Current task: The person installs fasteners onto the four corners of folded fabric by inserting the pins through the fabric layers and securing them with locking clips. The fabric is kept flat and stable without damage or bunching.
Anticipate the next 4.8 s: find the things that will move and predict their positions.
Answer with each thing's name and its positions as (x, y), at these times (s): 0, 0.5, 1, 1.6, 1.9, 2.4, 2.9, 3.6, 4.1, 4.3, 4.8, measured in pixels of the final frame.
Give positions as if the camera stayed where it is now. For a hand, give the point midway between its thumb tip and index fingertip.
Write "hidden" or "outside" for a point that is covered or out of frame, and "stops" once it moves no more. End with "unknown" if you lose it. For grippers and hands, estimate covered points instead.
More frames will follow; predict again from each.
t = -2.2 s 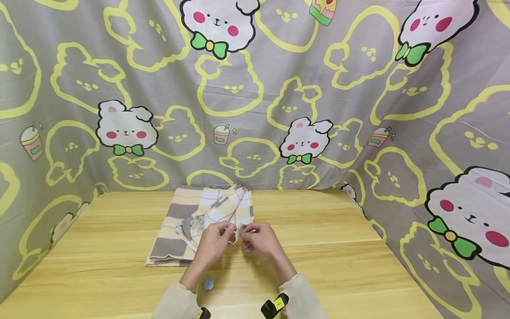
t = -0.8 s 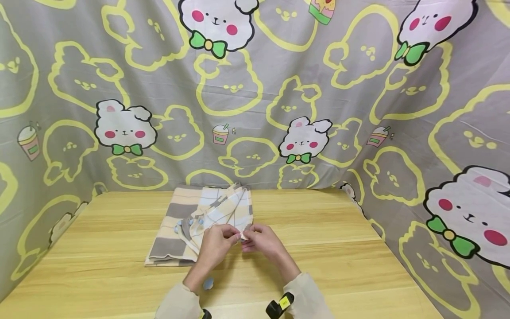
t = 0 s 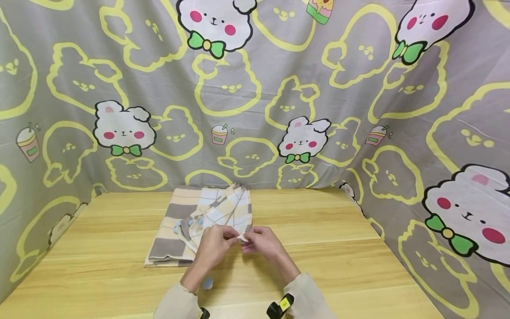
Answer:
round light blue fastener clip: (208, 284) (208, 284) (208, 284) (208, 284) (207, 287) (217, 256) (226, 228) (238, 223) stops
left hand: (238, 241) (238, 242) (232, 245) (207, 279) (208, 286) (216, 260) (228, 231) (235, 221) (236, 221) (236, 222) (240, 226)

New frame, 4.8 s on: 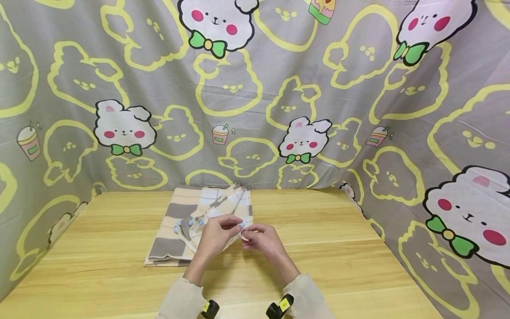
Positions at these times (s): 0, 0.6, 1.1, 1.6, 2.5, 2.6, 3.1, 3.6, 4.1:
left hand: (241, 226) (242, 226) (242, 225) (242, 224) (240, 227) (240, 230) (240, 233) (240, 233) (242, 241)
right hand: (242, 234) (248, 226) (247, 224) (244, 227) (242, 230) stops

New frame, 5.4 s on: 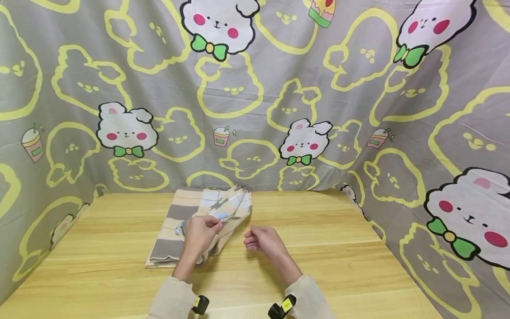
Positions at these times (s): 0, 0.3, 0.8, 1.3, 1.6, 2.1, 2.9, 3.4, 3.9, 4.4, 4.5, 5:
round light blue fastener clip: (222, 216) (242, 231) (250, 250) (249, 248) (249, 248) (249, 248) (249, 248) (249, 249) (248, 250) stops
left hand: (224, 227) (241, 242) (248, 260) (231, 237) (197, 221) (185, 228) (195, 232) (198, 224) (228, 230) (242, 242) stops
right hand: (248, 233) (253, 231) (250, 248) (251, 251) (250, 251) (250, 251) (250, 251) (250, 251) (248, 250) (247, 248) (248, 246) (252, 247)

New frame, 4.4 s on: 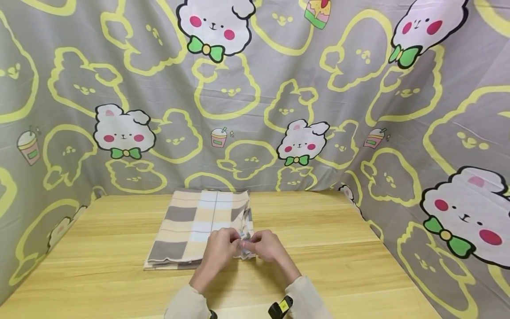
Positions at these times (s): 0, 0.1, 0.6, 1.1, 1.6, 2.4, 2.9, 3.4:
left hand: (240, 243) (241, 243) (238, 241) (244, 244) (240, 226) (250, 243) (251, 239) unknown
right hand: (245, 248) (246, 246) (250, 247) (251, 243) (249, 239) (251, 237) (252, 241) unknown

